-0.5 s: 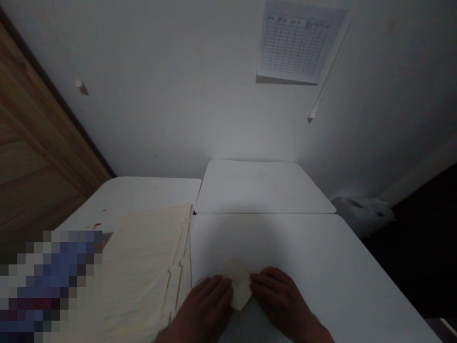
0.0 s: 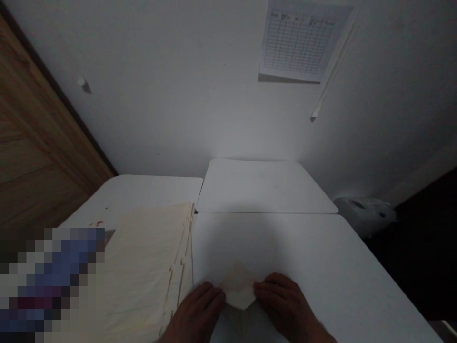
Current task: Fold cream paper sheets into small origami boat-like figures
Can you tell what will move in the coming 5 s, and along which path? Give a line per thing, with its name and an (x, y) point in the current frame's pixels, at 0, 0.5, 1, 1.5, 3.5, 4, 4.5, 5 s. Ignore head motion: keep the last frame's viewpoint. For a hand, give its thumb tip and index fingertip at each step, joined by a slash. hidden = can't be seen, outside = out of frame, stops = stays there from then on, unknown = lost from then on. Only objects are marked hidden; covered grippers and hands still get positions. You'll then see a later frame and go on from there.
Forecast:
folded cream paper: (239, 288) (238, 298) (240, 299) (240, 299) (240, 297) (241, 298) stops
left hand: (210, 305)/(225, 300) (221, 286)/(223, 289) (221, 277)/(223, 286) (215, 284)/(222, 288) unknown
right hand: (261, 297)/(252, 295) (258, 281)/(255, 270) (257, 278)/(254, 269) (256, 279)/(254, 272) (256, 279)/(254, 273) (256, 278)/(253, 275) (256, 279)/(253, 276) (263, 279)/(261, 274)

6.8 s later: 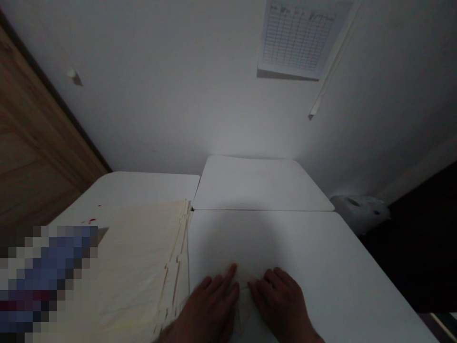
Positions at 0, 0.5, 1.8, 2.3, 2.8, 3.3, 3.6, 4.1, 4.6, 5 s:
folded cream paper: (242, 293) (241, 293) (232, 296) (237, 297) (241, 296) (238, 294) (239, 296) (238, 296) (237, 292) (235, 269)
left hand: (225, 310)/(239, 289) (225, 305)/(242, 280) (205, 323)/(221, 302) (222, 309)/(236, 286) (225, 304)/(234, 286) (220, 285)/(228, 286) (220, 284)/(228, 280) (218, 288)/(225, 278) (219, 284)/(222, 287) (209, 286)/(223, 278)
right hand: (257, 286)/(256, 292) (255, 287)/(240, 271) (244, 284)/(237, 267) (246, 282)/(235, 263) (270, 301)/(255, 281) (255, 281)/(252, 270) (257, 281)/(251, 269) (257, 281)/(255, 280) (253, 276)/(255, 279) (262, 275)/(253, 277)

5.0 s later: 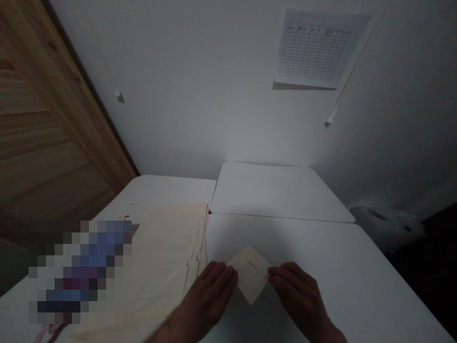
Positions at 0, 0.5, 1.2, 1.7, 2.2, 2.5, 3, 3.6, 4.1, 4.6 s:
folded cream paper: (251, 272) (246, 277) (245, 278) (247, 278) (244, 278) (244, 278) (244, 282) stops
left hand: (227, 286)/(239, 279) (221, 291)/(236, 281) (221, 294)/(242, 275) (225, 282)/(237, 279) (224, 274)/(231, 260) (223, 273)/(230, 264) (221, 272)/(228, 274) (223, 272)/(228, 275) (221, 271)/(225, 280) (215, 277)/(227, 276)
right hand: (277, 281)/(269, 282) (268, 282)/(259, 284) (259, 291)/(246, 283) (265, 285)/(256, 281) (264, 269)/(256, 259) (264, 272)/(256, 255) (261, 271)/(261, 273) (255, 273)/(259, 275) (259, 271)/(258, 275) (266, 278)/(257, 275)

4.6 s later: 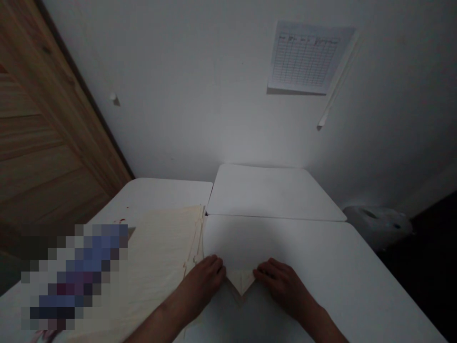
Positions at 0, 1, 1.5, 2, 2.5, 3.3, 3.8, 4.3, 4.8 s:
folded cream paper: (241, 283) (241, 289) (241, 280) (240, 271) (237, 289) (237, 294) (240, 294) (249, 276) (246, 274)
left hand: (212, 278)/(224, 277) (227, 278)/(233, 279) (236, 276)/(236, 280) (234, 271)/(234, 285) (237, 275)/(237, 291) (238, 277)/(239, 291) (238, 280)/(239, 294) (237, 279)/(236, 293) (233, 271)/(233, 289)
right hand: (262, 277)/(254, 275) (257, 284)/(252, 275) (254, 277)/(251, 274) (249, 262)/(249, 258) (244, 270)/(241, 269) (246, 268)/(242, 271) (248, 265)/(246, 271) (263, 254)/(259, 257) (264, 254)/(260, 254)

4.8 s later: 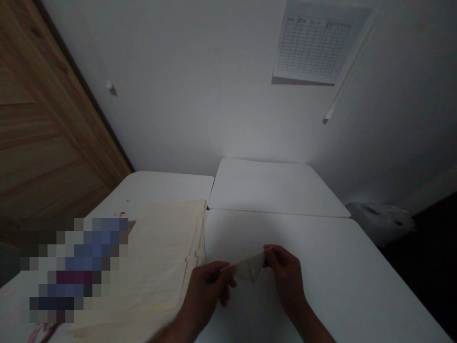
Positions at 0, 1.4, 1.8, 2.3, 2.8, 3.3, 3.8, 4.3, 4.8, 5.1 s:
folded cream paper: (248, 269) (242, 292) (242, 286) (244, 281) (244, 282) (246, 278) (243, 280) (237, 280) stops
left hand: (235, 266)/(235, 284) (240, 277)/(239, 291) (236, 273)/(237, 278) (227, 280)/(243, 274) (230, 289)/(245, 272) (232, 287)/(245, 272) (229, 287)/(241, 270) (221, 296)/(226, 282) (219, 300)/(224, 286) (218, 301)/(222, 293)
right hand: (266, 249)/(262, 249) (243, 273)/(245, 279) (248, 265)/(247, 270) (251, 258)/(253, 253) (251, 272)/(242, 269) (260, 264)/(256, 256) (252, 270)/(244, 265) (248, 278)/(245, 266) (248, 292)/(246, 266) (248, 292)/(246, 266)

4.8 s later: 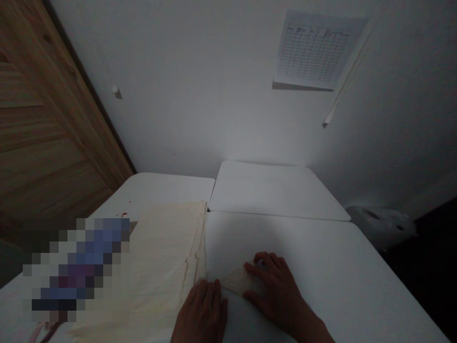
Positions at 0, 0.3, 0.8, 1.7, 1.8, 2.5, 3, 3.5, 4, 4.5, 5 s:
folded cream paper: (238, 281) (237, 280) (239, 269) (243, 269) (242, 268) (242, 267) (239, 264) (231, 260) (232, 255) stops
left hand: (218, 302)/(224, 288) (217, 303)/(221, 296) (231, 275)/(233, 263) (230, 272)/(236, 263) (230, 273)/(235, 264) (229, 270)/(235, 264) (226, 266)/(233, 266) (223, 261)/(223, 259) (223, 261)/(224, 252) stops
right hand: (248, 294)/(246, 268) (248, 294)/(246, 268) (243, 287)/(246, 259) (242, 287)/(244, 259) (241, 286)/(244, 256) (241, 288)/(243, 259) (245, 271)/(249, 263) (241, 273)/(239, 274) (238, 268)/(238, 255) (239, 265)/(237, 257) (240, 265)/(236, 258)

